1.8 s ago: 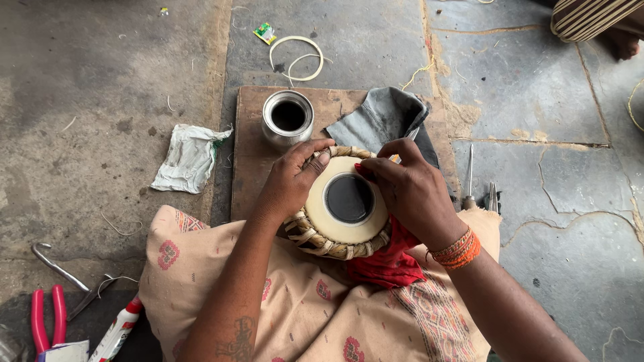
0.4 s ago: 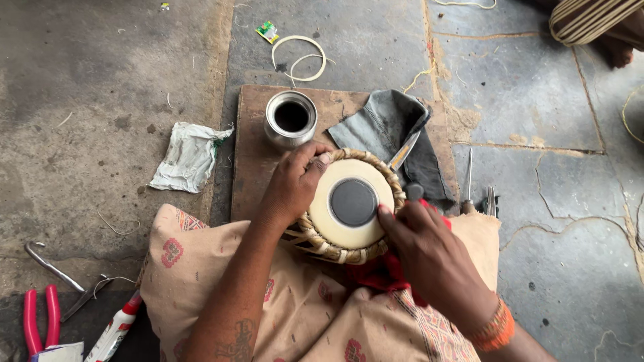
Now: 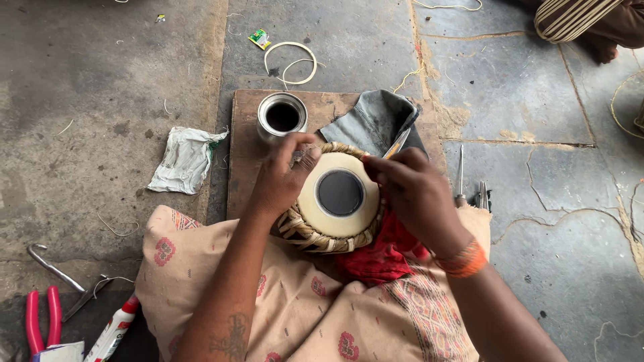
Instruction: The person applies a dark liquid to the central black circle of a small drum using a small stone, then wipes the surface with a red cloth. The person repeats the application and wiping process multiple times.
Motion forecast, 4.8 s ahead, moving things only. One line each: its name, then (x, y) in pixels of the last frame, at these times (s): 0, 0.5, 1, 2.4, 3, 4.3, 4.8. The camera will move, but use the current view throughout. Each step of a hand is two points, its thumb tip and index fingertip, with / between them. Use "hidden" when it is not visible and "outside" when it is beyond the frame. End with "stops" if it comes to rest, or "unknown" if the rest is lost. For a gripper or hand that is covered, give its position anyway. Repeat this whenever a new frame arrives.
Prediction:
small tabla drum: (335, 198) (340, 198) (340, 201) (348, 197) (339, 196) stops
red cloth: (380, 257) (379, 261) (356, 251) (330, 270) (389, 256) (497, 265) (497, 265)
smooth black stone: (404, 187) (404, 187) (404, 187) (404, 187) (404, 187) hidden (466, 228)
left hand: (317, 152)/(312, 142) (308, 157)/(299, 153) (313, 154)/(311, 148) (313, 145)/(326, 144) (304, 148)/(298, 127) (319, 270)/(307, 207) (331, 267)/(321, 212)
right hand: (383, 179)/(370, 159) (396, 227)/(377, 208) (373, 215)/(367, 193) (363, 237)/(356, 228) (414, 194)/(425, 193) (385, 187)/(387, 166) (493, 213)/(471, 210)

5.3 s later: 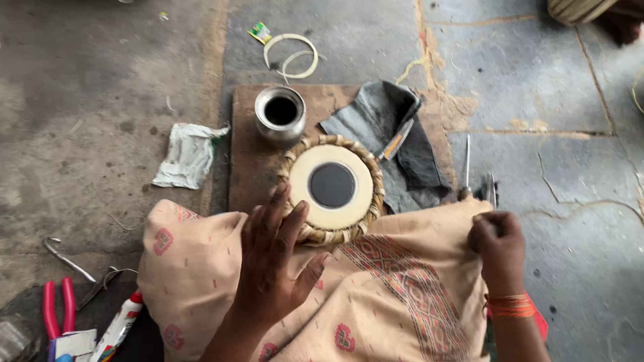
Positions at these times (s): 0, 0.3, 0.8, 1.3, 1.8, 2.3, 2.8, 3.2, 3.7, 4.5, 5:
smooth black stone: (483, 232) (401, 173) (335, 181) (344, 169) hidden hidden hidden hidden hidden hidden hidden
left hand: (330, 257)/(312, 204) (332, 249)/(321, 197) (316, 146)/(327, 133) (315, 149)/(326, 138) (314, 149)/(326, 138) (316, 148)/(327, 137) (303, 140)/(324, 138) (298, 141)/(318, 137) (304, 145)/(322, 139) (307, 141)/(326, 136) (309, 142)/(326, 137)
right hand: (474, 214)/(477, 217) (381, 169)/(385, 168) (320, 168)/(331, 155) (330, 172)/(326, 155) (321, 201)/(316, 187) (335, 186)/(327, 170) (331, 174)/(324, 166) (318, 175)/(298, 159) (316, 183)/(298, 163) (321, 178)/(313, 162) (332, 179)/(330, 165)

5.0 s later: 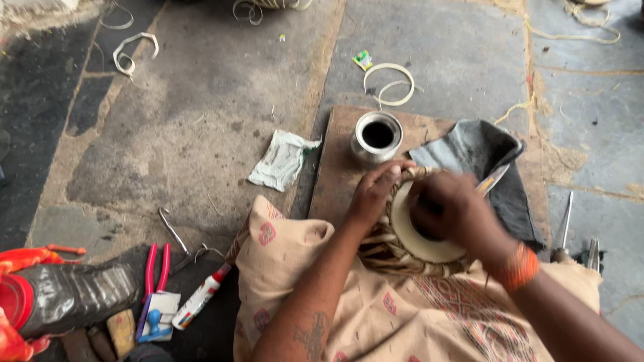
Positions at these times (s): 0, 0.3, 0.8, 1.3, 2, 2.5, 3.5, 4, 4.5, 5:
left hand: (395, 168)/(412, 167) (394, 171)/(409, 169) (390, 170)/(407, 170) (388, 168)/(403, 166) (384, 170)/(401, 166) (390, 171)/(405, 169) (389, 171)/(403, 168) (387, 173)/(403, 170) (386, 170)/(394, 163) (383, 190)/(378, 179)
right hand: (413, 209)/(415, 195) (406, 213)/(404, 204) (394, 214)/(395, 208) (403, 189)/(399, 177) (402, 203)/(396, 197) (417, 215)/(412, 209) (443, 202)/(431, 184) (410, 234)/(398, 218) (405, 198)/(394, 180) (400, 211)/(393, 182)

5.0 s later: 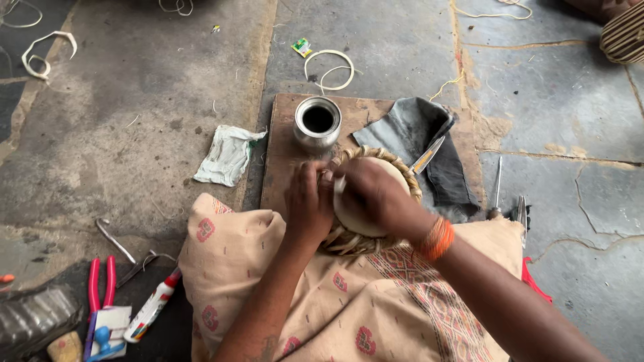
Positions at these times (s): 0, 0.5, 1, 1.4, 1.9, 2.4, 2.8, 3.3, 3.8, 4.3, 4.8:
small tabla drum: (368, 200) (364, 200) (356, 206) (359, 207) (353, 199) (350, 195) (360, 205) (366, 212) (363, 205) (361, 199) (359, 194)
smooth black stone: hidden hidden hidden hidden hidden hidden (385, 209) (393, 219) (387, 207) (363, 209) (369, 160)
small steel pot: (317, 124) (317, 124) (317, 124) (317, 124) (317, 124) (317, 124) (317, 124) (309, 129) (192, 162) (173, 199) (169, 198)
left hand: (330, 172)/(325, 162) (363, 198)/(359, 166) (366, 164)/(357, 165) (376, 182)/(364, 178) (389, 198)/(382, 193) (410, 205)/(396, 199) (347, 112)/(332, 82) (304, 138)/(306, 128) (204, 171)/(189, 163) (192, 216)/(163, 187) (306, 231)/(295, 215)
right hand: (345, 190)/(334, 162) (382, 170)/(374, 144) (380, 178)/(372, 155) (379, 177)/(372, 153) (376, 168)/(368, 146) (381, 167)/(373, 144) (362, 222)/(369, 189) (368, 233)/(377, 197) (365, 216)/(383, 182) (348, 210)/(363, 186) (356, 164)/(365, 154)

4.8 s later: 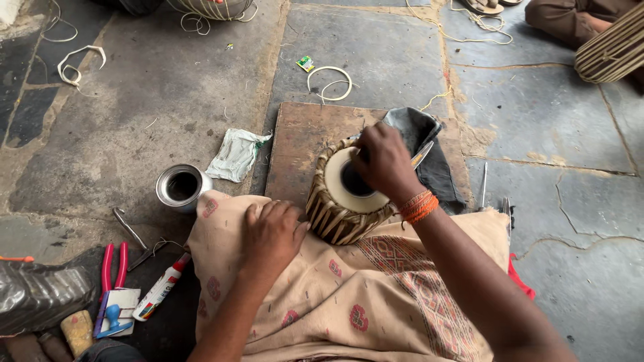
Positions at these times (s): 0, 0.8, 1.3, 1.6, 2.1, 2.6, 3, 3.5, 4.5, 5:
small tabla drum: (354, 189) (361, 206) (365, 208) (366, 208) (372, 210) (365, 209) stops
left hand: (305, 224)/(296, 209) (363, 159)/(371, 162) (366, 165)/(374, 168) (364, 161)/(375, 166) (368, 156)/(382, 163) (359, 159)/(373, 166) stops
right hand: (352, 162)/(360, 153) (362, 204)/(352, 199) (359, 234)/(351, 219) (364, 232)/(350, 216) (384, 200)/(372, 192) (366, 202)/(358, 189) (359, 215)/(340, 189) (353, 203)/(344, 183) (352, 202)/(335, 182) (355, 199)/(337, 174)

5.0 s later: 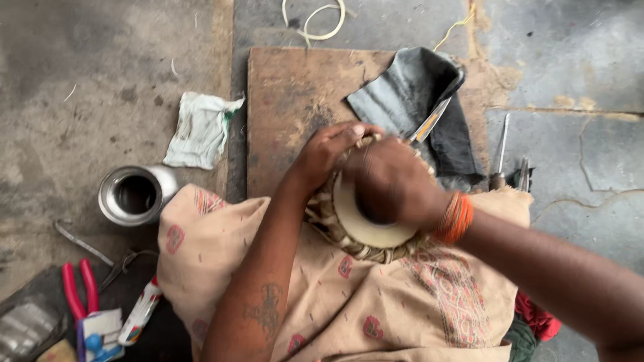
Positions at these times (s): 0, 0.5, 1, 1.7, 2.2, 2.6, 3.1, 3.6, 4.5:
small tabla drum: (372, 198) (367, 198) (357, 188) (364, 189) (352, 179) (353, 179) (343, 177) (334, 187) (330, 191)
smooth black stone: hidden hidden hidden (361, 312) (292, 225) hidden hidden hidden hidden
left hand: (357, 128)/(376, 134) (354, 129)/(372, 134) (339, 116)/(358, 120) (373, 325)/(369, 289) (296, 201)/(287, 194) (336, 119)/(319, 106) (367, 152)/(353, 147) (382, 180)/(383, 182) (392, 183)/(379, 182)
right hand: (364, 200)/(341, 172) (364, 225)/(350, 208) (338, 189)/(320, 167) (389, 247)/(410, 181) (353, 258)/(356, 204) (376, 235)/(382, 180) (377, 156)/(373, 121) (383, 164)/(366, 134) (382, 168)/(365, 140)

